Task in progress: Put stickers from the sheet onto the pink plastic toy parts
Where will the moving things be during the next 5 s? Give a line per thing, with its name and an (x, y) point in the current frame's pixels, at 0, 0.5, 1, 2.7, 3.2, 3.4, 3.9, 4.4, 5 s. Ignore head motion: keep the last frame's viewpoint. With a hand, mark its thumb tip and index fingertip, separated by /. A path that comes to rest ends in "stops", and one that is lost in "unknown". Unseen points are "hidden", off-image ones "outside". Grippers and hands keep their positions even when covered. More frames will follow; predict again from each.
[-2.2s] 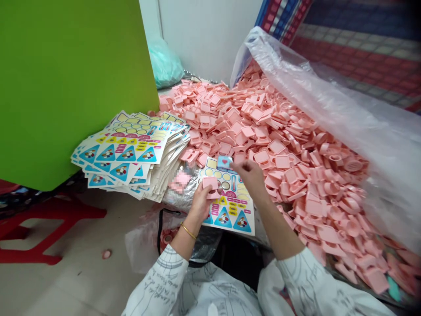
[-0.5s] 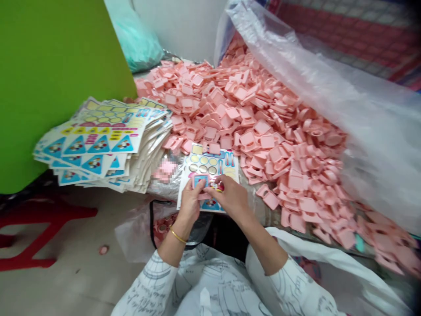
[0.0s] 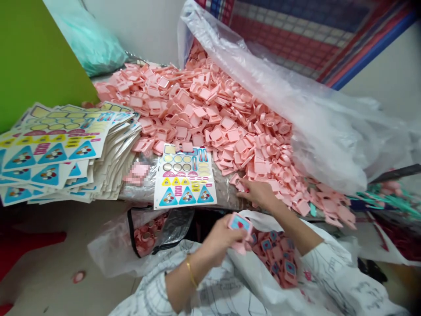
pink square toy part: hidden hidden (186, 180) (168, 154) (172, 156) stops
left hand: (252, 234)/(247, 226) (280, 259)/(286, 252) (190, 182)/(184, 184) (169, 157)/(170, 155) (173, 158)/(174, 157) stops
right hand: (240, 192)/(242, 181) (243, 183)/(242, 179) (189, 161)/(190, 164) (193, 154)/(192, 155) stops

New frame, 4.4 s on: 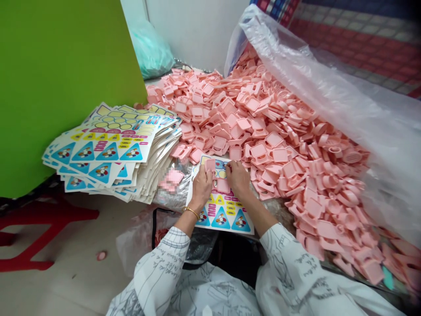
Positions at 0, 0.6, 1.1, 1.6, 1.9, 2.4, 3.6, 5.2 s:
pink square toy part: (210, 167) (210, 167) (210, 167) (210, 167) (207, 168) (207, 210) (210, 217) hidden
blue heart sticker: (220, 164) (220, 164) (220, 164) (221, 160) (230, 150) (217, 205) (209, 215) hidden
small red-handled tool: hidden hidden hidden hidden hidden (243, 205) (233, 214) hidden
left hand: (209, 171)/(211, 170) (208, 171)/(211, 171) (209, 171)/(210, 170) (208, 171)/(210, 171) (206, 168)/(208, 166) (201, 203)/(212, 198) (199, 205)/(214, 202) outside
right hand: (228, 166)/(227, 166) (229, 167)/(228, 168) (228, 168)/(226, 169) (220, 158)/(229, 162) (238, 150)/(245, 160) (227, 199)/(237, 207) (218, 209)/(228, 217) (233, 188)/(228, 177)

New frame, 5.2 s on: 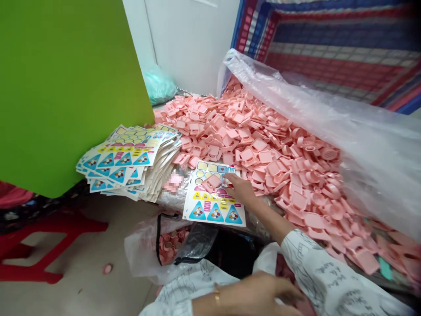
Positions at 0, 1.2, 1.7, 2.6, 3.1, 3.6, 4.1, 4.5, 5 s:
pink square toy part: (212, 183) (193, 164) (214, 174) (214, 175) (221, 193) (222, 204) (223, 205) (222, 208) (204, 209)
blue heart sticker: (223, 169) (223, 169) (223, 169) (222, 166) (226, 186) (221, 196) (221, 198) (221, 201) (202, 202)
small red-handled tool: hidden hidden hidden hidden (247, 192) (243, 204) (242, 207) (242, 209) (260, 235)
left hand: (299, 314)/(298, 298) (194, 162)/(197, 162) (219, 175)/(218, 173) (220, 175)/(217, 172) (215, 184)/(225, 184) (211, 194)/(225, 193) (212, 197)/(225, 196) (216, 199)/(225, 197) (215, 204)/(210, 200)
right hand: (225, 187)/(221, 178) (232, 174)/(231, 175) (230, 170)/(229, 171) (225, 162)/(230, 166) (235, 187)/(241, 195) (229, 198)/(234, 205) (228, 201)/(234, 207) (228, 203)/(235, 209) (250, 232)/(254, 228)

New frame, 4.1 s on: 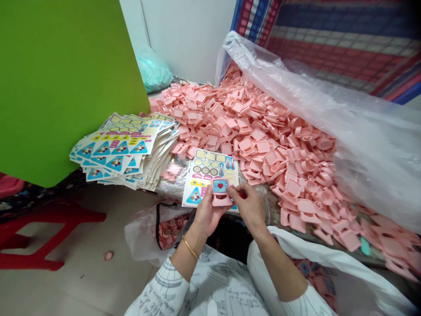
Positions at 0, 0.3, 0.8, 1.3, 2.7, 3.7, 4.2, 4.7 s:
pink square toy part: (222, 192) (221, 195) (203, 196) hidden hidden hidden hidden hidden
blue heart sticker: (220, 185) (220, 188) (202, 190) hidden hidden hidden hidden hidden
pink square toy part: hidden hidden hidden (292, 181) (240, 203) (196, 185) (197, 185) (199, 193)
round cream sticker: hidden hidden hidden hidden hidden (205, 171) (204, 166) (201, 188)
small red-handled tool: (241, 193) (240, 195) (257, 219) hidden (258, 202) hidden hidden (217, 185)
left hand: (211, 185)/(224, 183) (215, 186)/(224, 184) (215, 191)/(209, 187) unknown
right hand: (227, 187)/(232, 194) (227, 189)/(233, 196) (247, 217)/(251, 213) (287, 186)/(305, 180) (251, 205)/(250, 210) (206, 170)/(204, 171) (199, 162)/(205, 166) (205, 187)/(214, 190)

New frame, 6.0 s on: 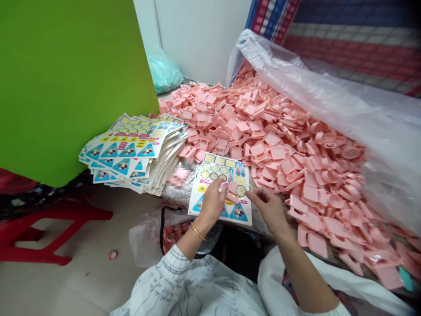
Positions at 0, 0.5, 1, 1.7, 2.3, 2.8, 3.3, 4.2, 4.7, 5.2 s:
round cream sticker: (241, 190) (266, 237) (322, 261) (277, 249) (236, 235) (239, 240) (229, 244) (226, 244) stops
round pink toy part with ring: hidden hidden hidden (244, 222) (221, 232) (223, 230) (227, 241) stops
small red-handled tool: (260, 196) (297, 247) (363, 285) (307, 263) (261, 245) (266, 250) (253, 243) (247, 241) stops
left hand: (227, 187)/(227, 180) (297, 213)/(302, 213) (336, 202)/(343, 207) (251, 225)/(248, 212) (233, 238)/(228, 225) (219, 225)/(225, 221) (222, 229)/(229, 228) (224, 233)/(228, 230) stops
right hand: (244, 192)/(250, 198) (276, 237)/(285, 245) (338, 267)/(338, 278) (290, 253)/(293, 261) (244, 239)/(251, 245) (246, 242)/(255, 248) (237, 241)/(248, 246) (232, 242)/(243, 243) stops

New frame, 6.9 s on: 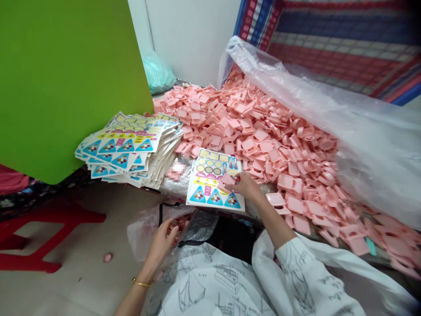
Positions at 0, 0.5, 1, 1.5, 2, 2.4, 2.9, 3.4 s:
pink square toy part: (228, 182) (247, 192) (254, 195) stops
round pink toy part with ring: hidden hidden hidden hidden hidden (301, 165) (268, 201) (239, 231)
small red-handled tool: (246, 207) (260, 199) (274, 191) (304, 245) (337, 251) (365, 256) (307, 236) (248, 216)
left hand: (179, 225)/(176, 220) (204, 190)/(195, 178) (205, 183)/(196, 174) (345, 228)/(362, 218) (320, 190)/(323, 192) (295, 167)/(305, 166) (265, 195)/(264, 187) (236, 218)/(236, 215)
right hand: (225, 186)/(235, 180) (246, 179)/(245, 184) (269, 189)/(265, 187) (310, 244)/(297, 235) unknown

